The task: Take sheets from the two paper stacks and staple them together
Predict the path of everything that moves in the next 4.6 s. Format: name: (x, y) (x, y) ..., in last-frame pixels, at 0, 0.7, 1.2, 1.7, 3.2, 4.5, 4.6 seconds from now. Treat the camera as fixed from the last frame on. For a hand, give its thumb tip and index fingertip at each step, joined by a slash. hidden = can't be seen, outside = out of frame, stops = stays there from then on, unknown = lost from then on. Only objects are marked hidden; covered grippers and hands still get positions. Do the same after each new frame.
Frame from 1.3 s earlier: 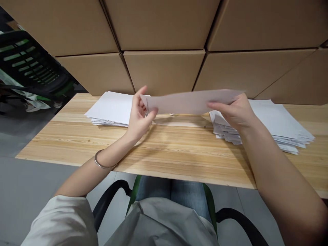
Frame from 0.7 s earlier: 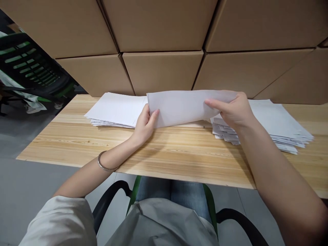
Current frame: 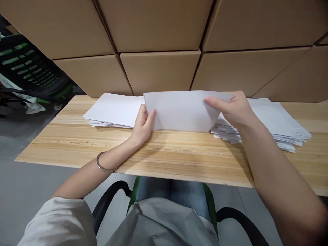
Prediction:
set of white paper sheets: (183, 111) (186, 143) (185, 140) (184, 143) (182, 106) (250, 105) (250, 106)
left hand: (155, 108)/(153, 108) (160, 120)/(164, 118) (162, 119)/(166, 116) (161, 119)/(166, 117) (145, 107)/(148, 103) (145, 111)/(138, 108) (145, 110)/(138, 108)
right hand: (203, 100)/(205, 102) (202, 138)/(199, 138) (169, 89)/(172, 95) (161, 101)/(163, 103) (163, 128)/(149, 124) (246, 114)/(226, 113) (242, 117)/(223, 115)

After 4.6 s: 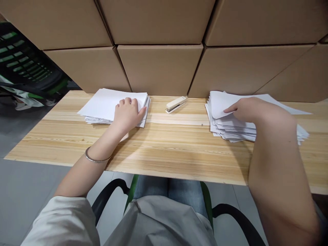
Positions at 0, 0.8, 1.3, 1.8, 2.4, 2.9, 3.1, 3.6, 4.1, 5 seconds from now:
set of white paper sheets: (251, 105) (252, 113) stops
set of white sheets with handwriting: (113, 105) (113, 105) (113, 105) (110, 102) (163, 90) (168, 92) (171, 100) (164, 108) (159, 113) (165, 102)
left hand: (144, 107)/(136, 105) (143, 106)/(136, 102) (135, 98)/(132, 100) (134, 110)/(129, 101) (137, 89)/(139, 98) (140, 90)/(140, 97) (145, 94)/(145, 100) (152, 105)/(159, 102) (168, 111)/(167, 107) (152, 104)/(147, 105)
right hand: (242, 115)/(223, 114) (178, 119)/(186, 129) (172, 120)/(183, 128) (171, 121)/(179, 131) (178, 107)/(173, 98) (190, 97)/(191, 96) (191, 98)/(192, 99) (178, 104)/(176, 104) (159, 132)/(161, 95) (187, 102)/(185, 104)

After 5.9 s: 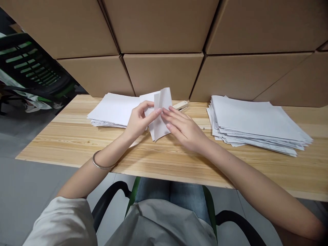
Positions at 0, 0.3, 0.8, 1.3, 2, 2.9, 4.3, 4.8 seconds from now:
set of white sheets with handwriting: (160, 115) (163, 105) (170, 117) (179, 110) (181, 108) (180, 111) (187, 143) (186, 142)
left hand: (161, 108)/(159, 109) (157, 108)/(158, 104) (156, 111)/(159, 98) (157, 105)/(155, 104) (157, 107)/(157, 102) (155, 103)/(155, 103) (161, 121)/(166, 120) (163, 120)/(167, 121)
right hand: (165, 127)/(156, 117) (194, 98)/(185, 93) (192, 106)/(182, 98) (193, 104)/(196, 96) (198, 100)/(202, 94) (199, 101)/(201, 99) (188, 118)/(186, 116) (180, 122)/(169, 112)

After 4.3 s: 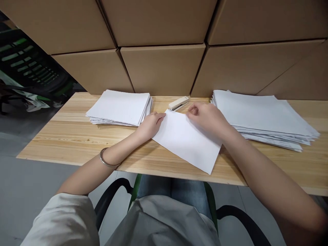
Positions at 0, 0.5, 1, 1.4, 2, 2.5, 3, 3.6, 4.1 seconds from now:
set of white sheets with handwriting: (188, 139) (187, 138) (186, 138) (175, 142) (257, 74) (256, 98) (256, 104) (256, 112) (256, 112)
left hand: (161, 118)/(166, 117) (163, 117)/(168, 117) (162, 117)/(168, 117) (151, 117)/(157, 115) (143, 94)/(140, 86) (143, 94)/(144, 92) (142, 99)/(140, 95) (145, 108)/(136, 92) (138, 106)/(138, 107)
right hand: (189, 114)/(187, 112) (181, 118)/(169, 108) (181, 116)/(169, 104) (162, 130)/(162, 112) (233, 92)/(224, 85) (264, 102)/(248, 98) unknown

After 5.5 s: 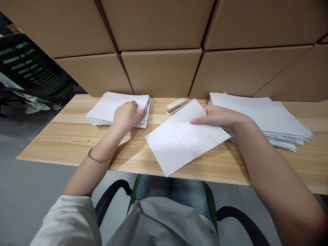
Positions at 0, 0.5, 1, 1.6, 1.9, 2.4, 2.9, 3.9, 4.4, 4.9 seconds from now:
set of white sheets with printed table: (187, 136) (185, 126) (175, 126) (184, 108) (185, 104) (179, 104) (180, 107) (183, 102) (184, 103) (181, 106)
left hand: (145, 109)/(138, 109) (131, 103)/(130, 111) (172, 116)/(162, 127) (158, 111)/(145, 89) (156, 106)/(150, 94) (156, 104)/(150, 97) (158, 106)/(150, 104) (163, 109)/(159, 102) (159, 108)/(156, 101) (156, 108)/(144, 84)
right hand: (190, 124)/(190, 126) (190, 113)/(192, 119) (184, 104)/(184, 117) (206, 100)/(206, 105) (202, 105)/(198, 96) (198, 107)/(195, 96) (197, 106)/(195, 96) (193, 107)/(191, 96) (195, 104)/(195, 94) (193, 105)/(193, 95)

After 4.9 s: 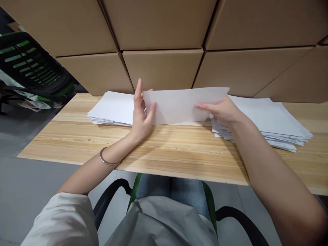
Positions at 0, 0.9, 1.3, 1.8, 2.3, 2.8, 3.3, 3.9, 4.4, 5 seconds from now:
set of white sheets with printed table: (182, 106) (183, 105) (184, 107) (186, 113) (187, 114) (186, 115) (186, 121) (186, 121) (184, 119) (186, 117)
left hand: (157, 107)/(146, 83) (158, 105)/(152, 101) (157, 103)/(159, 102) (161, 105)/(163, 107) (164, 108)/(163, 104) (162, 111)/(156, 94) (161, 112)/(155, 106) (154, 107)/(153, 107) (155, 102)/(153, 98) (159, 110)/(160, 111)
right hand: (194, 105)/(194, 95) (194, 105)/(193, 95) (197, 100)/(196, 94) (203, 93)/(206, 94) (204, 93)/(209, 97) (202, 94)/(203, 97) (199, 96)/(201, 102) (205, 92)/(207, 99) (199, 96)/(200, 102) (206, 95)/(210, 102)

